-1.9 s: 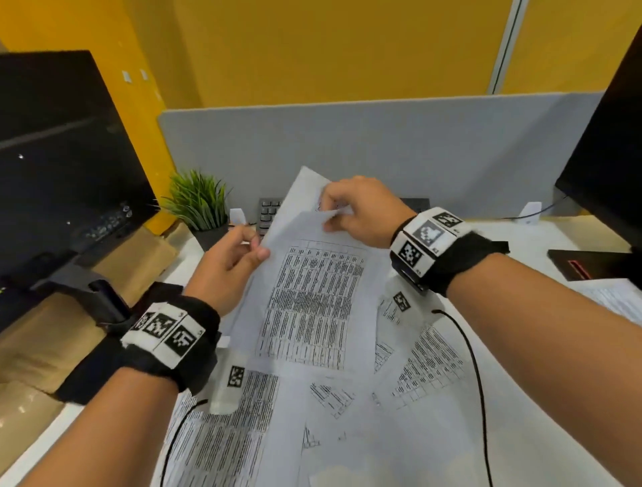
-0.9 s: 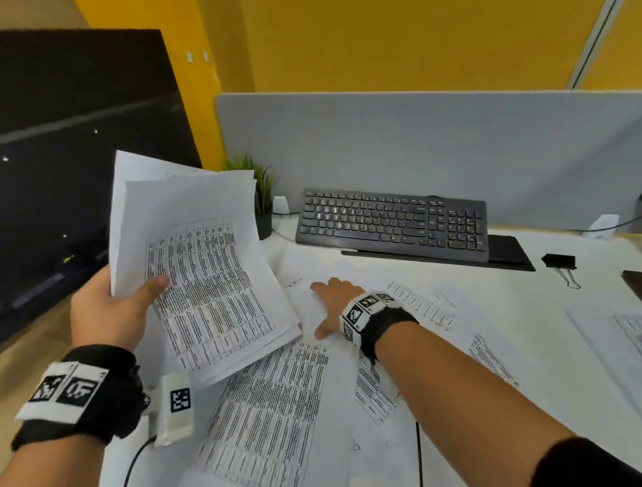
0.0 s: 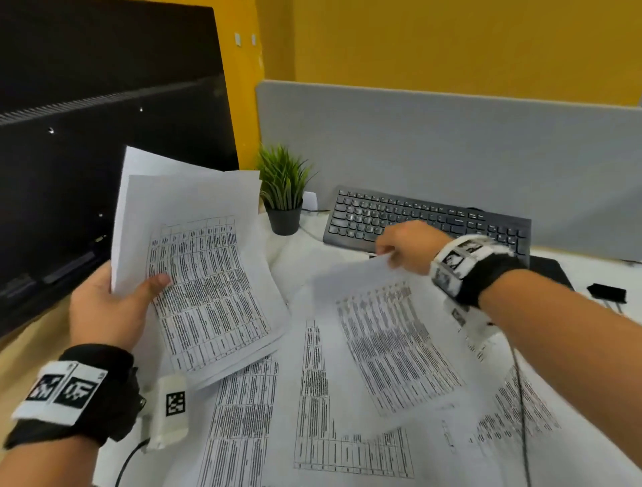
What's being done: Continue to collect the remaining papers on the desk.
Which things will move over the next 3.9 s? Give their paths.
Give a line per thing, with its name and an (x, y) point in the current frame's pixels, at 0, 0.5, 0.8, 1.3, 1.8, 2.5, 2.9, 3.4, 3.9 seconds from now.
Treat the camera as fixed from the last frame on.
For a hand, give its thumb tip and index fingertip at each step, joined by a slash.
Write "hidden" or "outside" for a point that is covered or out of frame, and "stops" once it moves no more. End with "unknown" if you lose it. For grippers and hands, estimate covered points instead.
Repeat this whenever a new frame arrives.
stack of printed papers: (199, 276) (319, 233) (397, 257) (454, 262) (410, 238) (436, 258) (444, 271) (427, 305) (429, 290)
printed paper sheet: (391, 343) (527, 306) outside outside hidden hidden hidden hidden hidden
left hand: (167, 272)/(148, 255) (310, 263)/(311, 238) (378, 264)/(371, 237) (455, 305)/(396, 218) (366, 252)/(367, 237) (366, 264)/(352, 236) (372, 262)/(332, 225) (324, 263)/(327, 250) (324, 274)/(330, 265)
right hand: (391, 257)/(382, 260) (411, 164)/(409, 150) (483, 151)/(476, 128) (521, 179)/(525, 150) (608, 203)/outside (523, 278)/(545, 245) (528, 274)/(537, 256) (548, 282)/(627, 238) (531, 298)/(599, 251)

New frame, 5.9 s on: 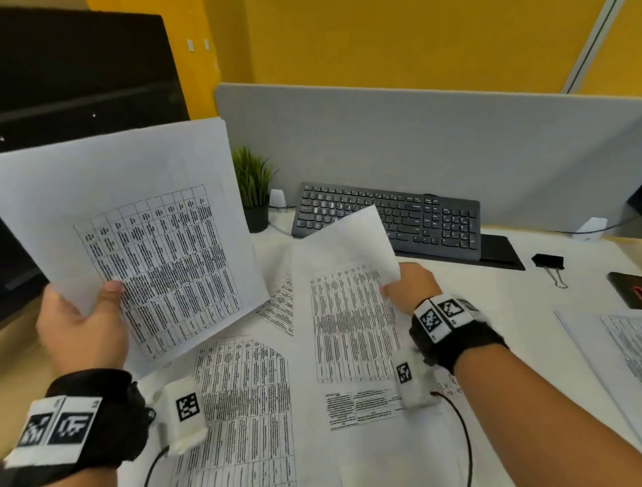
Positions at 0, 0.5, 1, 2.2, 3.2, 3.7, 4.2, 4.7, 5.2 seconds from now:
stack of printed papers: (140, 246) (137, 259) (133, 271) (296, 250) (148, 228) (108, 233) (197, 215) (300, 311) (282, 294)
printed paper sheet: (351, 316) (335, 351) (333, 353) (303, 265) hidden hidden hidden hidden hidden
printed paper sheet: (241, 412) (241, 412) (241, 412) (241, 412) (266, 382) (274, 355) (326, 188) (369, 244) (372, 197)
right hand: (381, 289)/(387, 283) (338, 310)/(344, 279) (345, 312)/(361, 274) (341, 229)/(358, 212) (310, 307)/(308, 283) (315, 285)/(310, 268) (373, 129)/(363, 138) (379, 174)/(370, 181) (429, 163)/(417, 164)

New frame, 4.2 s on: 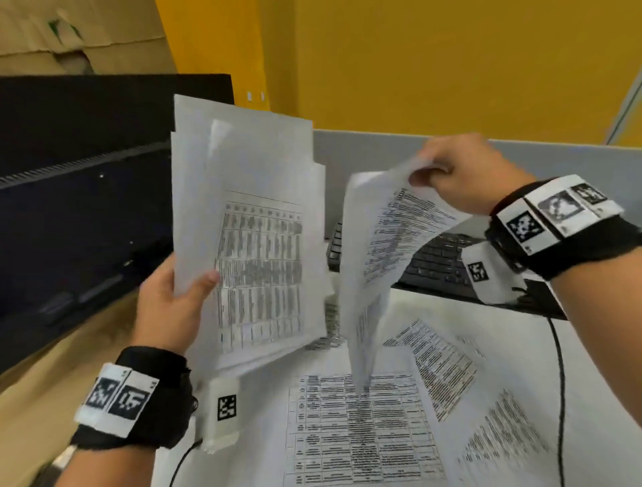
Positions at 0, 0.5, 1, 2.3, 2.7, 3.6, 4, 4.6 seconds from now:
stack of printed papers: (251, 246) (337, 344) (319, 325) (363, 284) (366, 293) (376, 267) (381, 312) (405, 290)
printed paper sheet: (386, 241) (414, 289) (416, 245) hidden hidden hidden hidden hidden
left hand: (218, 268)/(214, 245) (331, 323)/(323, 308) (299, 318)/(300, 295) (324, 285)/(300, 260) (319, 270)/(288, 249) (335, 250)/(301, 195) (300, 299)/(294, 273) (364, 263)/(367, 255)
right hand: (416, 177)/(406, 185) (418, 217)/(409, 223) (468, 208)/(455, 209) (424, 287)/(440, 260) (428, 285)/(452, 258) (426, 264)/(413, 252) (499, 295)/(517, 274) (445, 279)/(473, 215)

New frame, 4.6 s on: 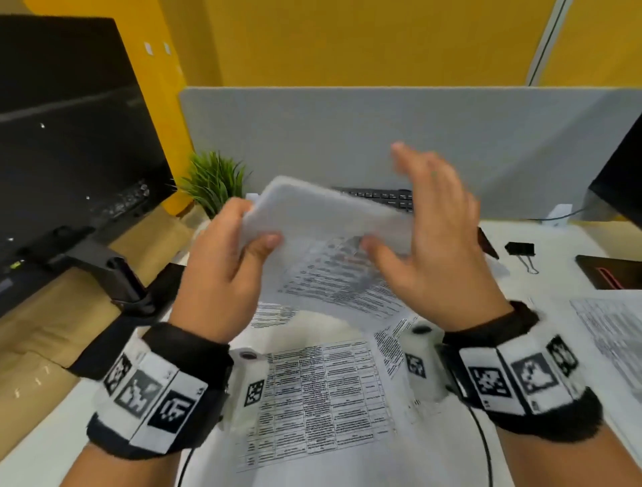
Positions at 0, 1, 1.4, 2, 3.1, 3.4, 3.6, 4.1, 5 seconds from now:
stack of printed papers: (326, 251) (314, 241) (255, 234) (125, 275) (138, 271) (152, 265) (196, 264) (300, 272) (148, 289)
printed paper sheet: (316, 402) (316, 402) (316, 402) (308, 387) (348, 294) (369, 190) (373, 142) (314, 251) hidden
printed paper sheet: hidden hidden hidden (440, 379) (440, 379) (440, 379) (440, 379) (440, 379) (383, 312)
left hand: (277, 227)/(278, 218) (262, 257)/(248, 240) (221, 257)/(201, 240) (97, 292)/(70, 281) (111, 286)/(87, 270) (125, 280)/(100, 261) (169, 265)/(150, 245) (243, 262)/(251, 249) (114, 319)/(100, 306)
right hand: (368, 234)/(389, 162) (366, 270)/(377, 252) (346, 278)/(357, 248) (304, 346)/(294, 317) (369, 257)/(366, 247) (404, 191)/(409, 177) (423, 171)/(412, 155) (346, 241)/(359, 226) (356, 281)/(349, 274)

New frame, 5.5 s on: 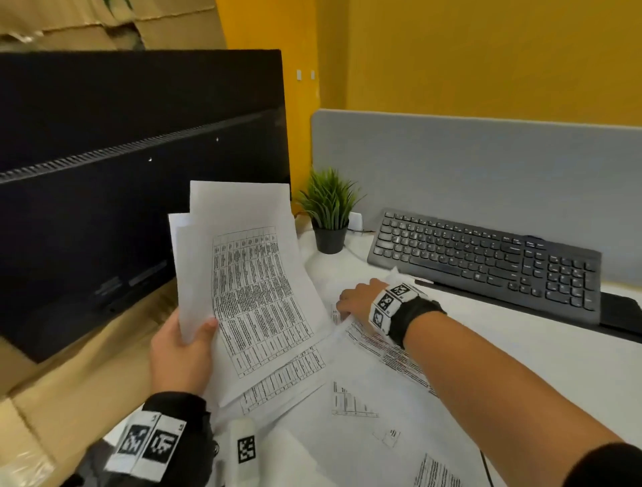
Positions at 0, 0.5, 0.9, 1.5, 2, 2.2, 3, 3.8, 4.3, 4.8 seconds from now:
stack of printed papers: (251, 296) (270, 297) (282, 296) (379, 286) (402, 282) (314, 276) (248, 281) (250, 270) (238, 267) (226, 265)
printed paper sheet: (391, 362) (465, 412) (510, 385) outside (568, 317) hidden hidden hidden hidden hidden
printed paper sheet: hidden (374, 407) (374, 407) (374, 407) (374, 407) (374, 407) (439, 350) (403, 373) (415, 355) (402, 352)
left hand: (215, 316)/(208, 297) (233, 316)/(225, 297) (243, 312)/(236, 290) (367, 308)/(378, 290) (364, 307)/(350, 285) (289, 304)/(274, 293) (230, 315)/(213, 305) (232, 301)/(212, 312) unknown
right hand: (357, 321)/(347, 314) (428, 363)/(399, 323) (461, 318)/(459, 306) (430, 204)/(444, 188) (437, 185)/(427, 152) (454, 228)/(460, 197) (484, 307)/(497, 295) (474, 363)/(478, 356) (471, 358)/(494, 343) (466, 361)/(475, 354)

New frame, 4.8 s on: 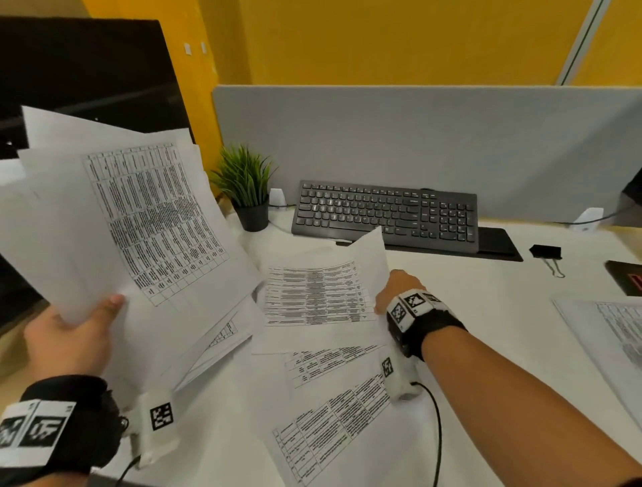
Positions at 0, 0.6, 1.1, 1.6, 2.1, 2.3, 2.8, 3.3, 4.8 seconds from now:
stack of printed papers: (135, 251) (145, 248) (151, 262) (151, 260) (156, 232) (185, 232) (198, 231) (306, 217) (407, 207)
printed paper sheet: (316, 298) (355, 359) (318, 320) (319, 312) (318, 284) (300, 382) (342, 343) (361, 226) hidden
printed paper sheet: (331, 424) (442, 394) (345, 389) (332, 389) (354, 376) (376, 464) (424, 421) (439, 200) hidden
left hand: (114, 289)/(104, 299) (130, 288)/(124, 301) (131, 301)/(117, 299) (127, 298)/(114, 293) (134, 275)/(126, 294) (165, 270)/(150, 270) (172, 262)/(160, 265) (277, 244)/(280, 250) (376, 225)/(360, 198)
right hand: (379, 299)/(386, 293) (409, 311)/(406, 295) (312, 259)/(293, 248) (329, 261)/(329, 245) (394, 264)/(411, 256) (372, 346)/(391, 324) (398, 304)/(408, 279) (363, 143)/(359, 113) (438, 226)/(474, 196)

